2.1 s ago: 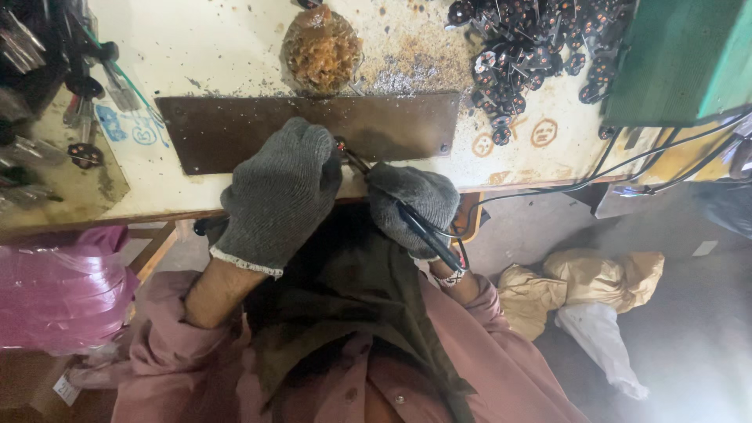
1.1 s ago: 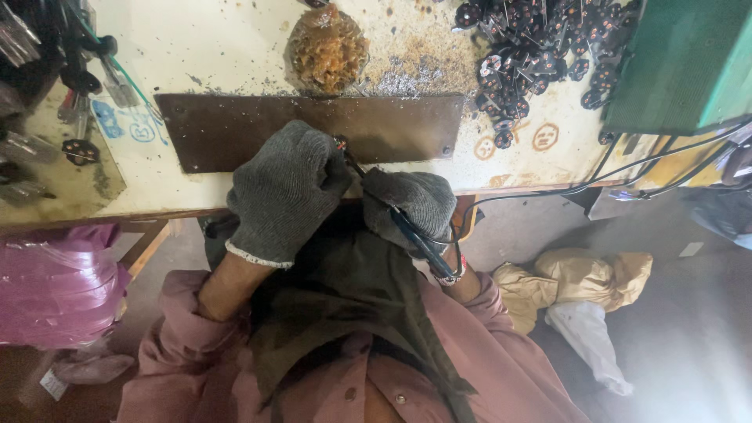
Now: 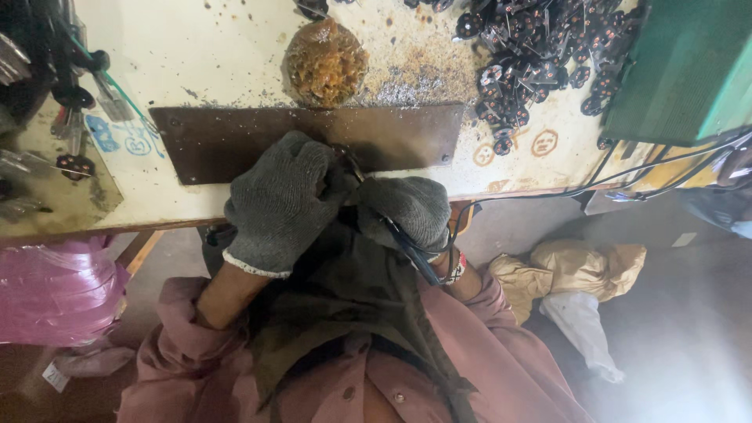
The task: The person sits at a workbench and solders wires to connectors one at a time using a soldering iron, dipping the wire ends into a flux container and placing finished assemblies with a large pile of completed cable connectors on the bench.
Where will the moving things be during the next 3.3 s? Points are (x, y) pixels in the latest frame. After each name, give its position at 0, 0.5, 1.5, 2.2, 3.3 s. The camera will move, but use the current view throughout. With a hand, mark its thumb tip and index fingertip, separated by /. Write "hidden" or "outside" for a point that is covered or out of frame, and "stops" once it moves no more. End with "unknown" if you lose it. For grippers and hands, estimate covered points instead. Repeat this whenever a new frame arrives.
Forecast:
soldering iron with blue handle: (395, 228) (430, 213) (444, 124) (402, 210) (432, 140)
black cable with round connector attached: (337, 154) (301, 150) (301, 143) (301, 148) (313, 69)
left hand: (345, 180)/(326, 165) (295, 160)/(292, 167) (295, 153)/(294, 157) (292, 155)/(288, 168) (252, 120)/(224, 71)
right hand: (365, 203)/(372, 194) (412, 178)/(407, 166) (410, 58)/(434, 37) (391, 171)/(384, 146) (393, 98)/(421, 67)

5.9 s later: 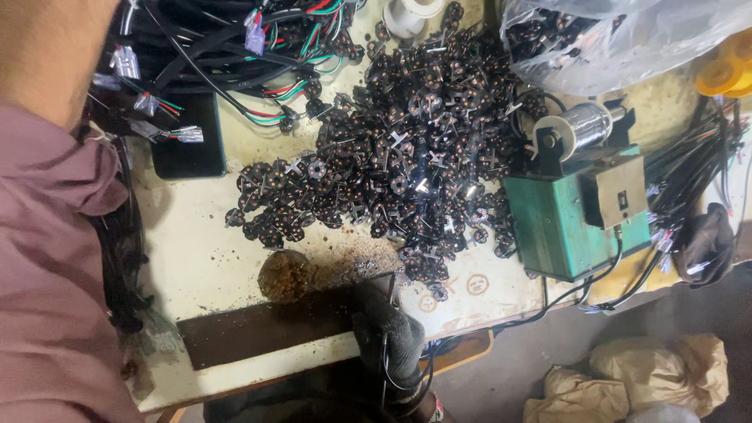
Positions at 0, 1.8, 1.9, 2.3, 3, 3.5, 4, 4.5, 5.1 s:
soldering iron with blue handle: (387, 338) (388, 339) (387, 339) (384, 339) (381, 342) (383, 337) (389, 333) (396, 325) (406, 328)
heap of round black connectors: (405, 159) (405, 159) (401, 157) (419, 175) (403, 187) (399, 200) (409, 213) (413, 216) (388, 269)
right hand: (362, 313)/(367, 295) (360, 311)/(364, 292) (361, 308)/(364, 292) (357, 305)/(362, 284) (354, 315)/(359, 301) (354, 309)/(360, 289) (363, 308)/(370, 290) (374, 299)/(391, 287) (379, 302)/(386, 288)

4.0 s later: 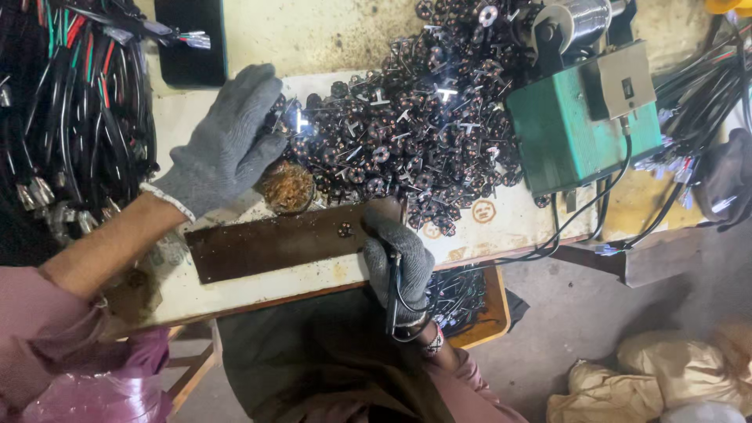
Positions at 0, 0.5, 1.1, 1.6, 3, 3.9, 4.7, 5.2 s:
soldering iron with blue handle: (395, 268) (402, 263) (412, 262) (420, 255) (412, 296) (380, 285) (381, 284) (378, 292)
black cable with red and green wire ends: hidden hidden hidden hidden (302, 278) (316, 294) (312, 285) (317, 290)
heap of round black connectors: (411, 135) (416, 137) (387, 157) stops
left hand: (284, 137)/(280, 83) (346, 89)/(372, 68) (278, 77)/(343, 68) (216, 212)/(247, 209) (294, 291)/(295, 288) (301, 293)/(302, 290) (303, 295)/(300, 290) (307, 304)/(303, 288)
right hand: (369, 243)/(376, 225) (380, 237)/(397, 224) (385, 237)/(392, 222) (395, 231)/(406, 216) (369, 263)/(373, 261) (328, 295)/(327, 276) (328, 289)/(328, 273) (320, 296)/(326, 276)

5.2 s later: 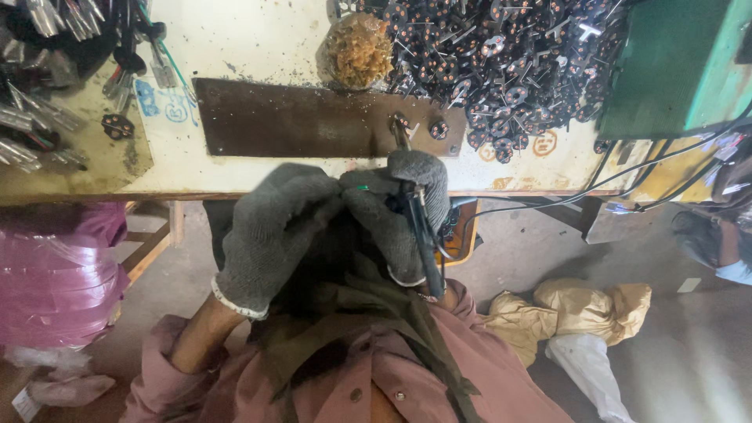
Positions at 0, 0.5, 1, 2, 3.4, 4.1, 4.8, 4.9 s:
soldering iron with blue handle: (415, 207) (415, 217) (430, 211) (421, 187) (408, 218) stops
black cable with red and green wire ends: (347, 192) (343, 204) (356, 208) (311, 89) (338, 148) stops
round black connector with metal pin: (399, 122) (399, 122) (399, 122) (380, 135) (352, 140) stops
left hand: (335, 205)/(335, 186) (334, 217)/(336, 202) (346, 218)/(350, 200) (337, 79)/(324, 78) (338, 157)/(335, 148) (348, 152)/(342, 146) (343, 154)/(343, 135) (343, 157)/(342, 138)
right hand: (346, 198)/(357, 177) (389, 197)/(394, 166) (369, 206)/(405, 165) (371, 166)/(401, 136) (383, 204)/(387, 186) (377, 196)/(382, 185) (379, 204)/(384, 186) (378, 202)/(382, 187)

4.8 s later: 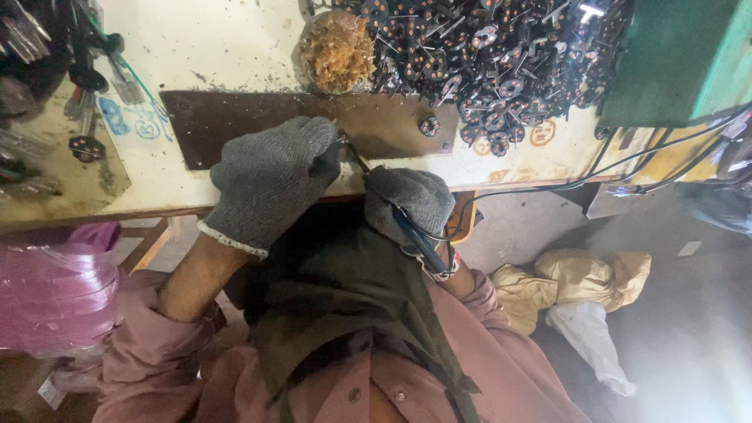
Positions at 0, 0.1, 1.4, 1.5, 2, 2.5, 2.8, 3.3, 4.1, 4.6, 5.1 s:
soldering iron with blue handle: (396, 211) (397, 211) (400, 218) (391, 215) (470, 208) (433, 224) (432, 225) (415, 197) (365, 211) (409, 202) (406, 198)
black cable with red and green wire ends: (330, 145) (331, 146) (335, 154) (333, 154) (324, 158) (311, 175) (322, 175) (329, 178) (318, 162) (355, 181) (330, 179)
round black connector with metal pin: (341, 137) (342, 139) (350, 145) (346, 143) (341, 137) (329, 153) (338, 153) (344, 156) (339, 146) (347, 146) (329, 155)
left hand: (331, 153)/(330, 135) (331, 157)/(329, 137) (338, 148)/(323, 157) (338, 148)/(322, 158) (338, 150)/(325, 152) (326, 159)/(313, 165) (336, 165)/(325, 166) (345, 172)/(331, 168) (338, 148)/(322, 148) (343, 163)/(324, 160) (323, 190)/(321, 180)
right hand: (372, 200)/(376, 183) (371, 198)/(375, 183) (367, 194)/(373, 182) (364, 203)/(370, 190) (473, 207)/(469, 186) (416, 219)/(420, 195) (404, 204)/(407, 185) (383, 183)/(379, 179) (358, 190)/(350, 173) (359, 183)/(384, 162) (372, 173)/(380, 165)

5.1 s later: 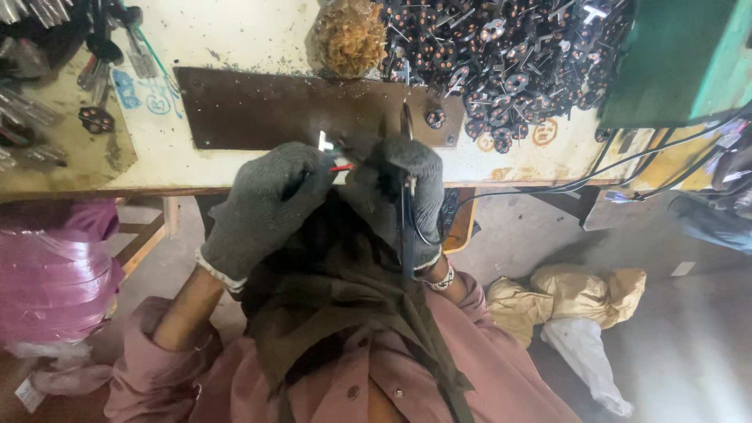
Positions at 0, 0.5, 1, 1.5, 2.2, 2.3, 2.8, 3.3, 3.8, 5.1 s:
soldering iron with blue handle: (408, 194) (406, 196) (411, 184) (431, 197) (392, 184) (394, 181) (393, 181) (394, 181) (412, 202) (397, 209)
black cable with red and green wire ends: (334, 169) (336, 160) (343, 156) (317, 115) (345, 171) (349, 171) (357, 161) (345, 138) stops
round black connector with metal pin: (334, 146) (337, 136) (338, 128) (306, 92) (347, 148) (352, 145) (359, 142) (352, 136) stops
left hand: (327, 180)/(325, 170) (330, 168)/(327, 166) (335, 166)/(334, 158) (315, 118)/(306, 121) (336, 176)/(333, 163) (340, 179)/(337, 166) (345, 162)/(345, 149) (339, 140)/(337, 135) (335, 140)/(337, 135) (344, 144)/(340, 141)
right hand: (375, 168)/(383, 161) (351, 181)/(357, 168) (377, 159)/(363, 164) (379, 166)/(392, 165) (362, 171)/(367, 146) (366, 170)/(373, 144) (355, 169)/(374, 138) (353, 161)/(375, 134) (383, 177)/(387, 153) (365, 193)/(376, 178)

